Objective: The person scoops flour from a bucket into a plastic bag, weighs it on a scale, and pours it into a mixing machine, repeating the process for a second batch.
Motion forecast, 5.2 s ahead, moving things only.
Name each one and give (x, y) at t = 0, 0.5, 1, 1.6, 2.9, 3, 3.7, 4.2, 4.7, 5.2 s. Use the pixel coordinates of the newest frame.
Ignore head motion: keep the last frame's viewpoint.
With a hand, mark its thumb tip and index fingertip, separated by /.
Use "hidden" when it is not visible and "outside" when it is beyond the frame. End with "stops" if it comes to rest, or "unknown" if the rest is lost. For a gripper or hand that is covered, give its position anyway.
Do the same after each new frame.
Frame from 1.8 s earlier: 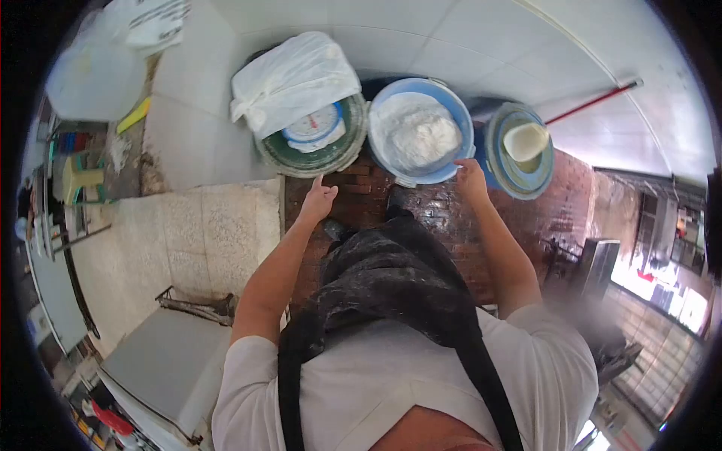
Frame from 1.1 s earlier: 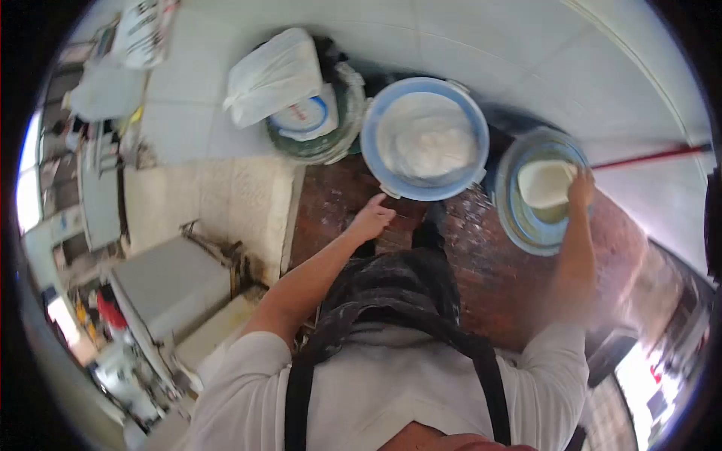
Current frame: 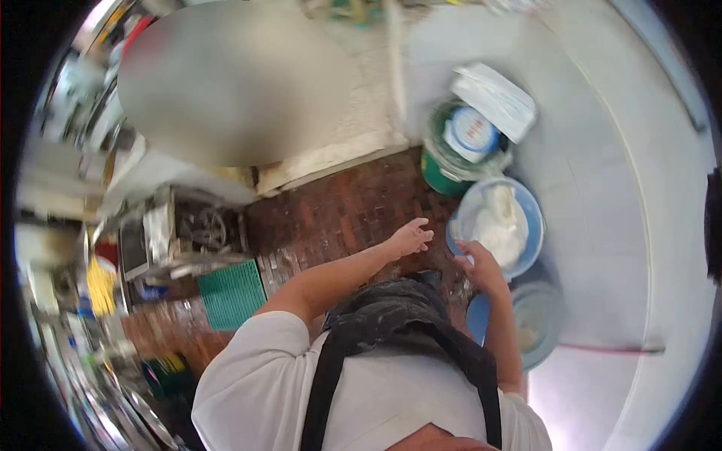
left hand: (432, 230)/(428, 219) (261, 261)/(270, 256) (292, 245)/(302, 243) (455, 168)/(454, 174) (471, 151)/(469, 156) (473, 153)/(472, 158) (506, 154)/(513, 162) (528, 171)/(525, 172) (517, 195)/(512, 196) (510, 206)/(505, 206)
right hand: (459, 257)/(460, 241) (294, 267)/(290, 250) (345, 241)/(344, 224) (503, 192)/(505, 183) (510, 124)/(515, 122) (513, 124)/(518, 121) (510, 166)/(512, 162) (523, 266)/(531, 272) (511, 272)/(519, 277) (511, 272)/(516, 277)

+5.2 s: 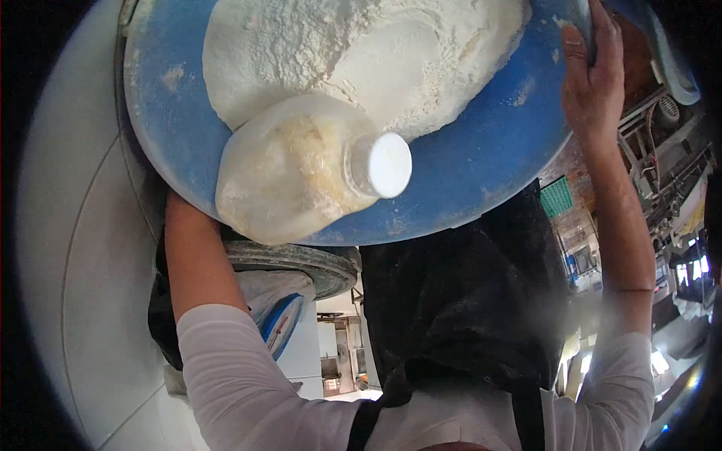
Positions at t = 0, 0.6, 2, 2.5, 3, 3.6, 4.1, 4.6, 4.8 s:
left hand: (231, 54)/(242, 52) (236, 42)/(246, 41) outside outside outside outside outside/(413, 449) outside outside

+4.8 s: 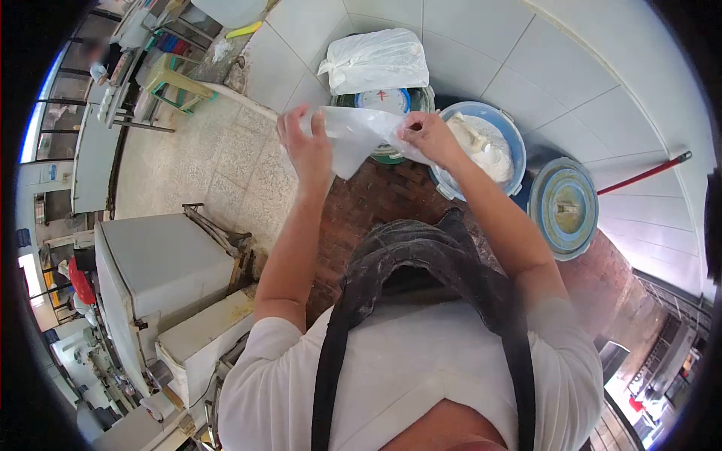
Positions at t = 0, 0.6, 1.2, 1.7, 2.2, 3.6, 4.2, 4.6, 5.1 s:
clear plastic bag with blue print: (361, 132) (397, 164) (380, 172) (394, 179) (371, 131) (354, 148) (380, 178) (358, 125) (355, 196)
left hand: (327, 114)/(320, 115) (378, 152)/(372, 153) (369, 148)/(366, 144) (369, 160)/(383, 166) (327, 135)/(333, 130) (280, 156)/(280, 143) (336, 158)/(335, 162) (337, 138)/(343, 132) (338, 228)/(343, 235)
right hand: (398, 133)/(404, 130) (406, 138)/(413, 150) (403, 163)/(408, 167) (397, 160)/(398, 149) (418, 170)/(410, 159) (418, 124)/(413, 112) (390, 148)/(394, 139) (417, 160)/(415, 151) (412, 178)/(398, 173)

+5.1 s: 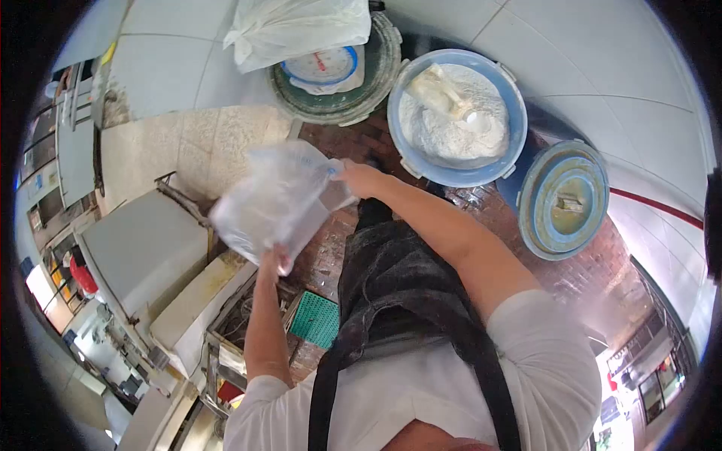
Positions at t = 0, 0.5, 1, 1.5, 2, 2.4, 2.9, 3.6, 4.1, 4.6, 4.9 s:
cut plastic jug scoop: (441, 94) (429, 89) (487, 131) (463, 123) (439, 112) (443, 113) (488, 146) (480, 154) (492, 146) (511, 115) (488, 105)
clear plastic bag with blue print: (280, 201) (338, 177) (341, 155) (341, 151) (329, 159) (340, 124) (432, 108) (457, 132) (443, 121) (446, 118) (438, 118)
left hand: (270, 234)/(279, 238) (307, 187)/(313, 183) (315, 166)/(324, 164) (314, 165)/(326, 167) (278, 166)/(288, 163) (328, 124)/(324, 115) (484, 136)/(473, 120) (439, 116)/(446, 120) (431, 120)/(435, 118) (457, 153)/(452, 153) (451, 160)/(440, 166)
right hand: (348, 175)/(330, 169) (437, 83)/(445, 76) (480, 129)/(489, 123) (454, 123)/(467, 121) (436, 112)/(447, 110) (460, 132)/(470, 128) (508, 168)/(513, 155) (460, 152)/(462, 145) (472, 148)/(471, 129) (501, 104)/(507, 103) (474, 95)/(479, 92)

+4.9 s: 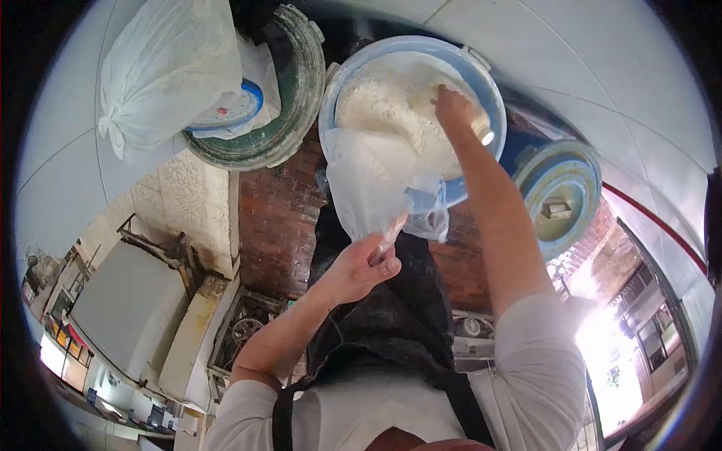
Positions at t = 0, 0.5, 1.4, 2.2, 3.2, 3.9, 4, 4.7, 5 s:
cut plastic jug scoop: (453, 107) (417, 99) (420, 163) (467, 138) (422, 98) (428, 159) (424, 162) (440, 107) (419, 100)
clear plastic bag with blue print: (378, 180) (382, 151) (397, 187) (385, 163) (397, 158) (374, 163) (370, 161) (381, 178) (376, 161)
left hand: (399, 261)/(389, 251) (381, 196)/(391, 162) (381, 119)/(408, 123) (340, 167)/(375, 162) (328, 153)/(359, 141) (328, 128)/(368, 125) (324, 134)/(362, 131) (399, 280)/(403, 261) (383, 243)/(389, 238)
right hand: (434, 95)/(441, 89) (412, 98)/(424, 93) (438, 196)/(445, 174) (458, 136)/(471, 125) (441, 119)/(450, 109) (376, 181)/(376, 161) (378, 189)/(378, 166) (417, 92)/(421, 84) (411, 95)/(415, 86)

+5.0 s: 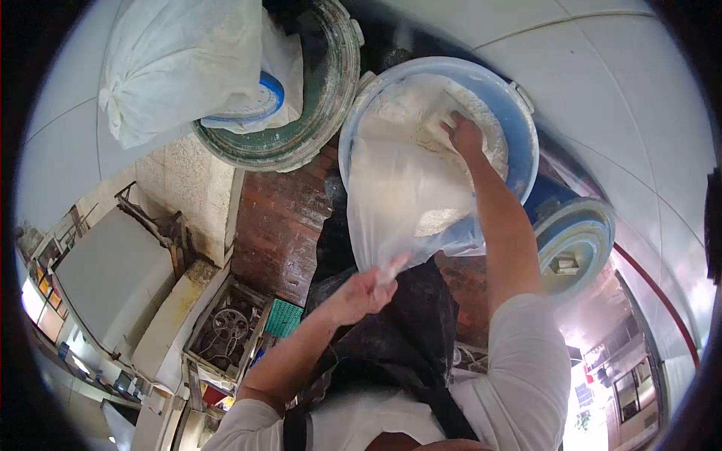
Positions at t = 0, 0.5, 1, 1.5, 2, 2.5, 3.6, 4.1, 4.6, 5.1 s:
cut plastic jug scoop: (447, 124) (475, 153) (458, 184) (510, 141) (462, 115) (462, 115) (462, 115) (462, 115) (459, 122) (465, 124)
clear plastic bag with blue print: (400, 197) (425, 195) (396, 196) (408, 205) (419, 195) (448, 300) hidden hidden (79, 78) (84, 127)
left hand: (392, 292)/(399, 284) (348, 147)/(394, 143) (353, 155)/(399, 158) (346, 237)/(384, 233) (368, 241)/(386, 246) (320, 316)/(339, 322) unknown
right hand: (444, 122)/(450, 112) (502, 204)/(516, 188) (398, 227)/(407, 202) (503, 164)/(496, 134) (483, 219)/(478, 220) (550, 353)/(533, 343) unknown

